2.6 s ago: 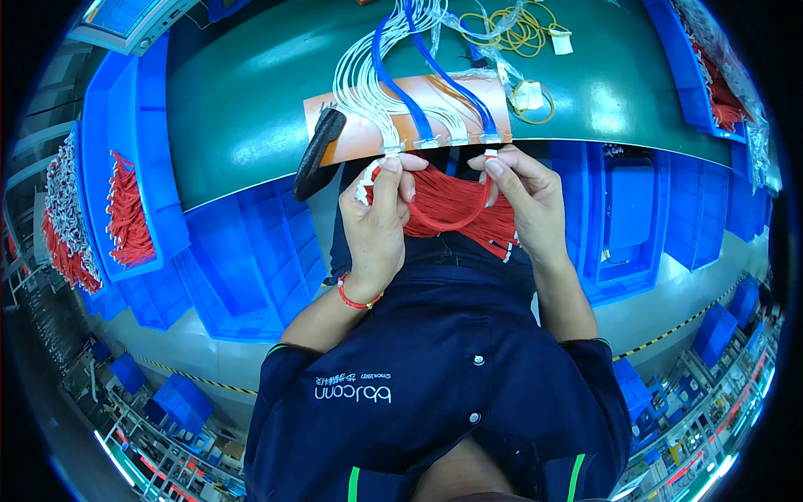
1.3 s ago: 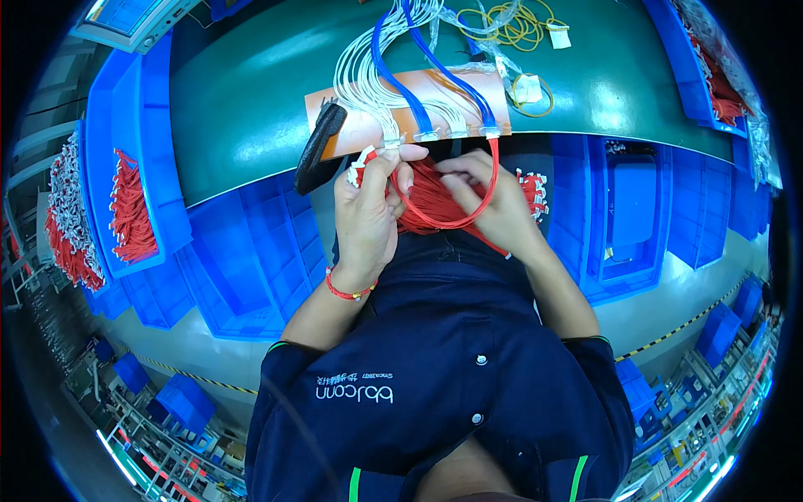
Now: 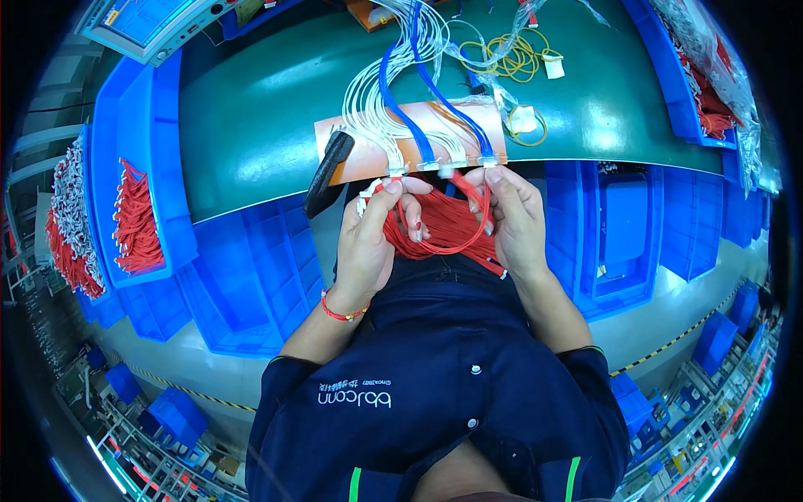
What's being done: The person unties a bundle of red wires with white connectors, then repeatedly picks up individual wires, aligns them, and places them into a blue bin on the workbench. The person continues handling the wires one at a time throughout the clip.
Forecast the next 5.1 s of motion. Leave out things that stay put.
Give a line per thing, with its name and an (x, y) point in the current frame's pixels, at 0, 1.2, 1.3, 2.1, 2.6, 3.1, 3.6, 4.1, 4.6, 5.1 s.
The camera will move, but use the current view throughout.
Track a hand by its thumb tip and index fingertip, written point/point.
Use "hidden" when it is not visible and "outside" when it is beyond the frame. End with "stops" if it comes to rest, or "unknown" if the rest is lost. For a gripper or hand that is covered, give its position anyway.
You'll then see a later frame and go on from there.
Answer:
bunch of red wires with white connectors: (386, 221) (382, 206) (377, 202) (394, 225) (386, 209) (376, 214) (374, 203) (369, 199) stops
red wire with white connectors: (445, 251) (446, 243) (445, 242) (450, 247) (445, 255) (423, 264) hidden hidden hidden hidden
red wire with white connectors: (478, 201) (486, 179) (487, 179) (486, 181) (473, 195) (432, 218) (447, 237) (441, 240) (448, 242) (446, 245)
left hand: (391, 182)/(426, 188) (398, 186)/(431, 199) (394, 180)/(428, 192) (391, 174)/(432, 184) (401, 190)/(432, 214) (397, 194)/(427, 190) (392, 180)/(420, 191) (388, 181)/(419, 178) stops
right hand: (495, 169)/(463, 184) (494, 163)/(464, 180) (494, 164)/(463, 182) (490, 177)/(460, 189) (484, 193)/(465, 222) (455, 242)/(454, 232) (504, 208)/(485, 201) (487, 173)/(470, 176) (493, 171)/(476, 176) (496, 169)/(477, 171)

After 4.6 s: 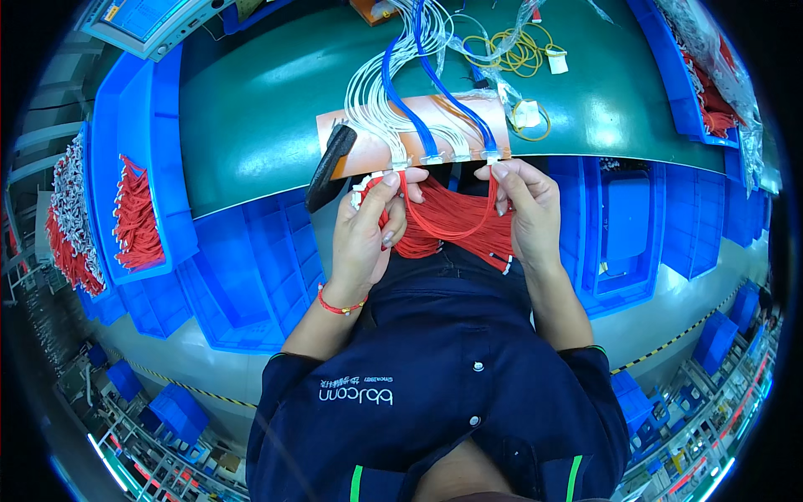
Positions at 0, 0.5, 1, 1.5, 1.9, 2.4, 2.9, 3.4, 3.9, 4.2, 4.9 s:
bunch of red wires with white connectors: (370, 195) (369, 193) (380, 189) (371, 203) (367, 200) (375, 194) (381, 194) (386, 193) (385, 192) (386, 193) (378, 195)
left hand: (389, 176)/(420, 172) (389, 175)/(422, 174) (397, 175)/(429, 172) (379, 177)/(409, 180) (378, 177)/(406, 183) (392, 173)/(423, 178) (399, 174)/(432, 177) (406, 176)/(437, 179) (405, 175)/(435, 180) (405, 173)/(435, 178) (398, 168)/(421, 183)
right hand: (498, 166)/(480, 170) (500, 163)/(481, 166) (503, 159)/(485, 161) (480, 168)/(460, 174) (477, 181)/(466, 192) (495, 171)/(480, 182) (506, 169)/(490, 181) (515, 172)/(499, 184) (511, 172)/(493, 179) (508, 168)/(488, 172) (490, 161)/(470, 170)

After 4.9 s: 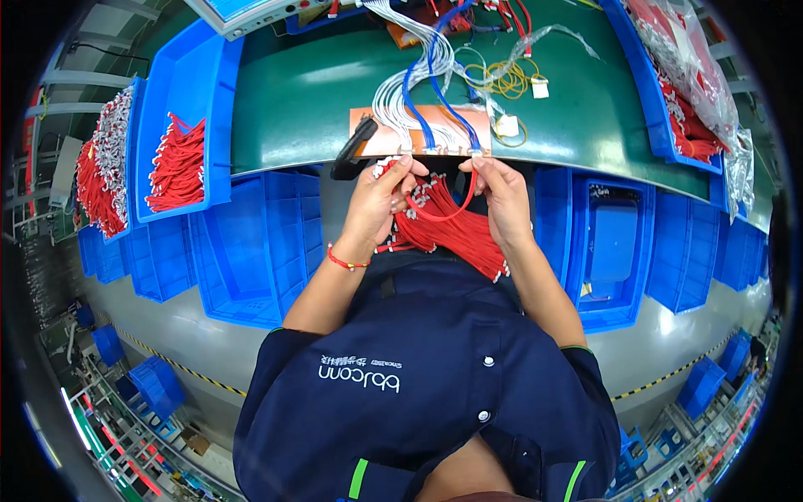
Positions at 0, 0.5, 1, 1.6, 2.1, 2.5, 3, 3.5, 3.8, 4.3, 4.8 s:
bunch of red wires with white connectors: (389, 176) (362, 250) (393, 227) (399, 214) (388, 201) (390, 198) (389, 198) (393, 194) (394, 193) (383, 209) (381, 219)
red wire with white connectors: hidden hidden (432, 216) (440, 227) (437, 218) (439, 217) (442, 218) (445, 222) (448, 223) (439, 244) hidden
left hand: (407, 157)/(423, 172) (361, 203)/(380, 203) (409, 178)/(429, 184) (406, 162)/(426, 172) (402, 162)/(424, 166) (402, 162)/(424, 165) (402, 162)/(424, 165) (403, 160)/(427, 167) (405, 160)/(429, 166) (396, 169)/(415, 183) (400, 188)/(415, 188)
right hand: (479, 162)/(463, 169) (440, 201)/(445, 199) (439, 224)/(438, 214) (486, 192)/(473, 186) (477, 173)/(469, 173) (481, 168)/(474, 170) (481, 168)/(473, 169) (487, 164)/(477, 164) (489, 167)/(479, 166) (472, 181)/(463, 192) (444, 200)/(449, 196)

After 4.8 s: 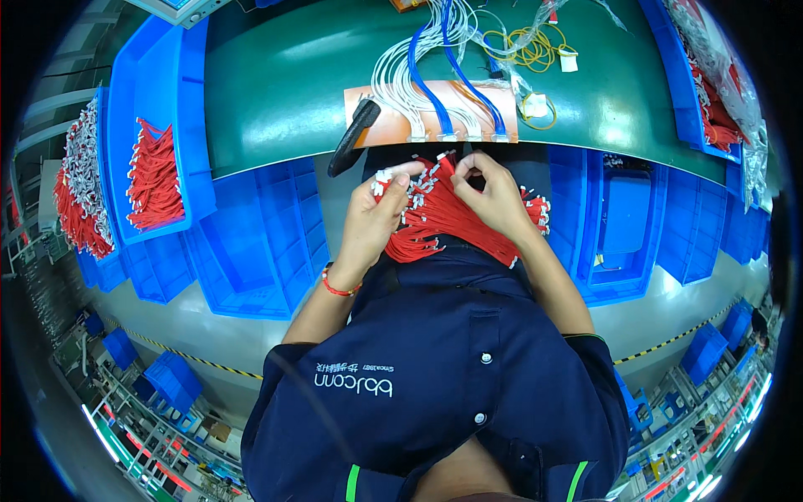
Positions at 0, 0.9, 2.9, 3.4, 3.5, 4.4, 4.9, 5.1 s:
bunch of red wires with white connectors: (389, 213) (396, 179) (396, 185) (400, 184) (400, 180) (399, 179) (376, 204) (370, 215)
red wire with white connectors: (462, 188) (470, 216) (464, 212) (469, 215) (469, 214) (468, 216) (413, 267) (406, 271)
left hand: (409, 177)/(425, 173) (412, 148)/(439, 160) (410, 147)/(439, 150) (412, 146)/(440, 152) (414, 147)/(441, 152) (415, 147)/(438, 165) (402, 187)/(419, 190) (396, 197)/(413, 198)
right hand: (457, 182)/(462, 177) (526, 181)/(512, 174) (506, 149)/(485, 155) (506, 145)/(484, 150) (507, 146)/(485, 149) (506, 157)/(485, 166) (448, 171)/(457, 161) (431, 195)/(436, 188)

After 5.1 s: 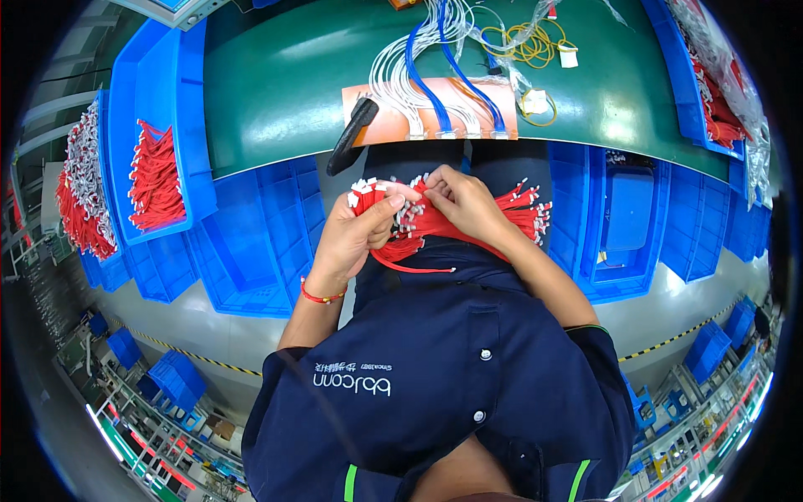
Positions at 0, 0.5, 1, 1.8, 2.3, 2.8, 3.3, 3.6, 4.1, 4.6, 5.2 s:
bunch of red wires with white connectors: (370, 213) (406, 199) (413, 197) (390, 185) (386, 170) (389, 167) (423, 208) (416, 208) (414, 204) (414, 204) (393, 188)
red wire with white connectors: (452, 211) (459, 207) (463, 203) (466, 197) (460, 185) (467, 195) (459, 194) (459, 199) (460, 202) (460, 214) (456, 200)
red wire with white connectors: hidden hidden hidden (511, 192) (525, 177) (555, 184) (530, 211) (542, 202) (553, 199) (557, 194) (525, 166)
left hand: (396, 194)/(413, 195) (431, 177)/(444, 159) (448, 180)/(451, 164) (409, 161)/(426, 171) (410, 149)/(428, 150) (410, 145)/(432, 148) (450, 189)/(467, 206) (441, 189)/(458, 205) (438, 186)/(451, 197) (442, 192)/(455, 197) (407, 162)/(432, 162)
right hand: (432, 192)/(437, 186) (448, 186)/(442, 184) (450, 194)/(440, 183) (504, 194)/(485, 189) (512, 188)/(497, 178) (536, 201)/(530, 210) (506, 219)/(505, 190) (512, 209)/(516, 205) (528, 200)/(520, 193) (526, 188)/(512, 185) (500, 147)/(488, 143)

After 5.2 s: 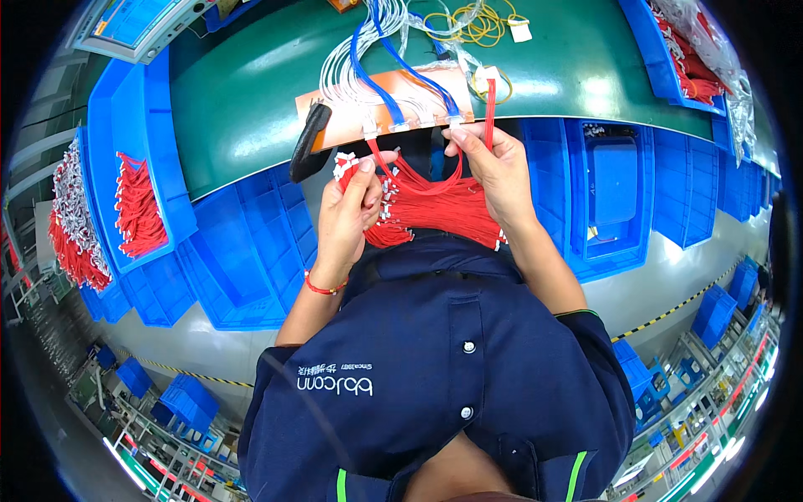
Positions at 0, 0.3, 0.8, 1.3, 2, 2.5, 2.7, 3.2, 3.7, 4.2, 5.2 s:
bunch of red wires with white connectors: (358, 188) (357, 185) (361, 181) (356, 170) (368, 190) (354, 178) (352, 172) (350, 169) (355, 178) stops
red wire with white connectors: (488, 148) (490, 143) (486, 152) (483, 145) (485, 179) (433, 180) (444, 179) (415, 187) (420, 196) (422, 197) (427, 200)
left hand: (367, 161)/(394, 158) (369, 159)/(397, 159) (369, 149)/(397, 149) (370, 144)/(397, 143) (399, 172)/(421, 158) (370, 154)/(397, 161) (370, 146)/(396, 152) (367, 141)/(394, 143) stops
right hand: (459, 133)/(448, 131) (461, 131)/(449, 129) (465, 127)/(449, 128) (464, 133)/(451, 137) (476, 159)/(464, 168) (476, 176)/(467, 171) (517, 164)/(503, 152) (456, 154)/(441, 142) (460, 135)/(447, 134) (462, 130)/(449, 134) (463, 128)/(447, 129)

